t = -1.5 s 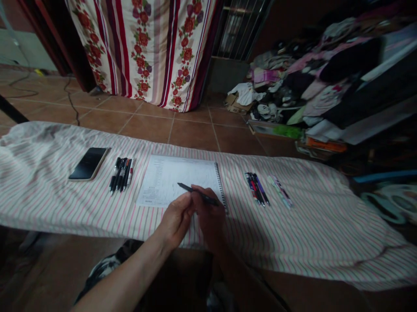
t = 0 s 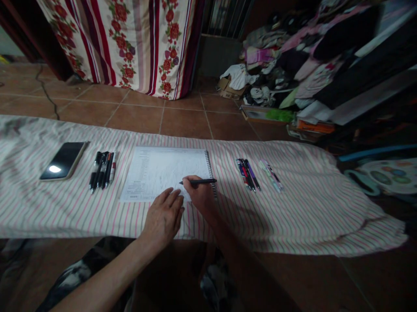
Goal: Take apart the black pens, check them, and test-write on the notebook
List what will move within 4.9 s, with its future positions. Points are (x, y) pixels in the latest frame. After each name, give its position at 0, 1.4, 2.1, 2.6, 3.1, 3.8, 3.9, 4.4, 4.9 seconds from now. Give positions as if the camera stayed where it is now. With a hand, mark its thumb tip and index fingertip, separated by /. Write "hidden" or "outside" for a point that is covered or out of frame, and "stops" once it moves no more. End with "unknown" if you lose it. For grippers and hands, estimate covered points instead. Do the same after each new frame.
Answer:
black pen: (198, 182) (199, 179) (190, 179) (208, 169) (276, 163) (264, 174) (262, 174) (258, 173) (256, 176)
left hand: (183, 209)/(190, 198) (181, 186)/(183, 188) (176, 184)/(176, 187) (177, 186)/(177, 189) (179, 190)/(178, 192) (183, 192)/(183, 195) stops
right hand: (185, 179)/(182, 182) (191, 176)/(187, 173) (179, 180)/(177, 172) (198, 170)/(195, 170) (260, 169)/(266, 165) (264, 181)/(265, 178) (262, 180)/(262, 177) (261, 179)/(261, 176) (260, 181)/(257, 176)

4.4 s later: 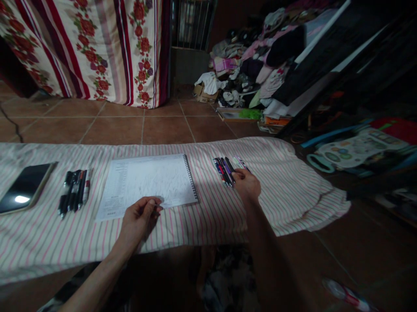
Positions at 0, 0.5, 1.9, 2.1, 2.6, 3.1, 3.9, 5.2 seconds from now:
white pen with red band: (87, 187) (87, 187) (87, 187) (87, 187) (87, 181) (93, 177) (126, 184) (131, 190)
left hand: (159, 199)/(160, 202) (159, 200)/(161, 203) (92, 188)/(98, 184) (85, 192)/(88, 188) (94, 188)/(92, 184) (100, 183)/(102, 178) (142, 186)/(139, 183) (146, 185)/(145, 184)
right hand: (234, 174)/(235, 171) (234, 175)/(232, 171) (171, 171)/(166, 165) (166, 175)/(160, 169) (169, 179)/(163, 174) (166, 181)/(159, 177) (149, 188)/(148, 184) (158, 181)/(156, 181)

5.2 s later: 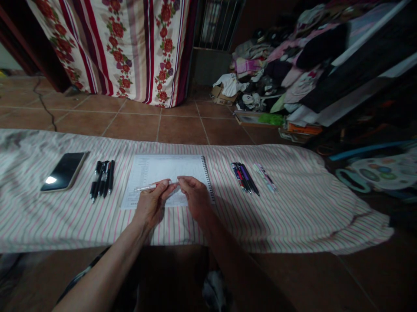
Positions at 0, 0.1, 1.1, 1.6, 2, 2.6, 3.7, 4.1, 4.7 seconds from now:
right hand: (180, 180)/(177, 179) (179, 180)/(177, 178) (178, 178)/(178, 183) (178, 177)/(178, 183) (179, 176)/(177, 178) (178, 179)/(177, 177) (187, 174)/(185, 172) (192, 176)/(188, 174) (198, 177)/(193, 175)

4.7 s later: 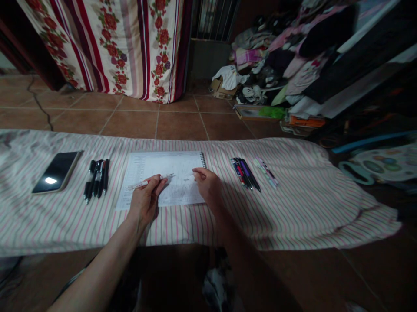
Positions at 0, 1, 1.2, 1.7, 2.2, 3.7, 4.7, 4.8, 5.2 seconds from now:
right hand: (196, 174)/(191, 172) (192, 176)/(186, 171) (193, 177)/(186, 171) (195, 174)/(189, 171) (193, 177)/(187, 171) (194, 175)/(187, 172) (178, 178)/(174, 180) (179, 177)/(174, 179) (183, 176)/(179, 175)

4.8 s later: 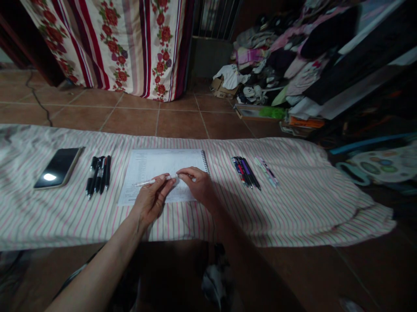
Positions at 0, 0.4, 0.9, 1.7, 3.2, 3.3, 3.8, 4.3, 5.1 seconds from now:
white pen with red band: (154, 181) (149, 182) (138, 182) (142, 183) (147, 184) (149, 183) (160, 186) (156, 190) (163, 189)
thin pen ink refill: hidden (173, 177) (184, 170) (181, 171) hidden hidden hidden hidden hidden
left hand: (163, 177)/(165, 177) (159, 177)/(159, 175) (148, 179)/(149, 176) (152, 179)/(151, 176) (157, 183)/(160, 181) (158, 182)/(161, 182) (159, 197)/(160, 188) (160, 196)/(163, 187) (165, 195)/(166, 190)
right hand: (182, 175)/(177, 176) (186, 173)/(181, 173) (197, 168)/(194, 167) (182, 180)/(180, 182) (169, 184)/(168, 178) (170, 184)/(168, 180) (178, 181)/(174, 180) (179, 177)/(173, 172) (193, 172)/(191, 173)

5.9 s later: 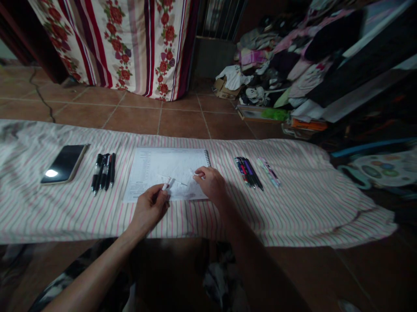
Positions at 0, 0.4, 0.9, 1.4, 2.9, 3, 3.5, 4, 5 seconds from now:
white pen with red band: (166, 187) (167, 187) (167, 188) (167, 187) (155, 182) (156, 182) (158, 184) (162, 185) (162, 182)
thin pen ink refill: hidden hidden hidden hidden (185, 167) (184, 168) (180, 172) (176, 176) hidden
left hand: (168, 192)/(169, 188) (169, 191)/(170, 189) (169, 192)/(170, 189) (171, 191)/(170, 187) (156, 183)/(160, 178) (157, 184)/(160, 178) (160, 185)/(163, 180) (164, 186)/(167, 181) (165, 186)/(165, 181)
right hand: (196, 176)/(196, 174) (197, 175)/(196, 175) (199, 173)/(196, 172) (181, 184)/(182, 183) (205, 158)/(200, 158) (204, 159)/(200, 159) (200, 162)/(194, 163) (186, 171)/(180, 171) (201, 169)/(199, 167)

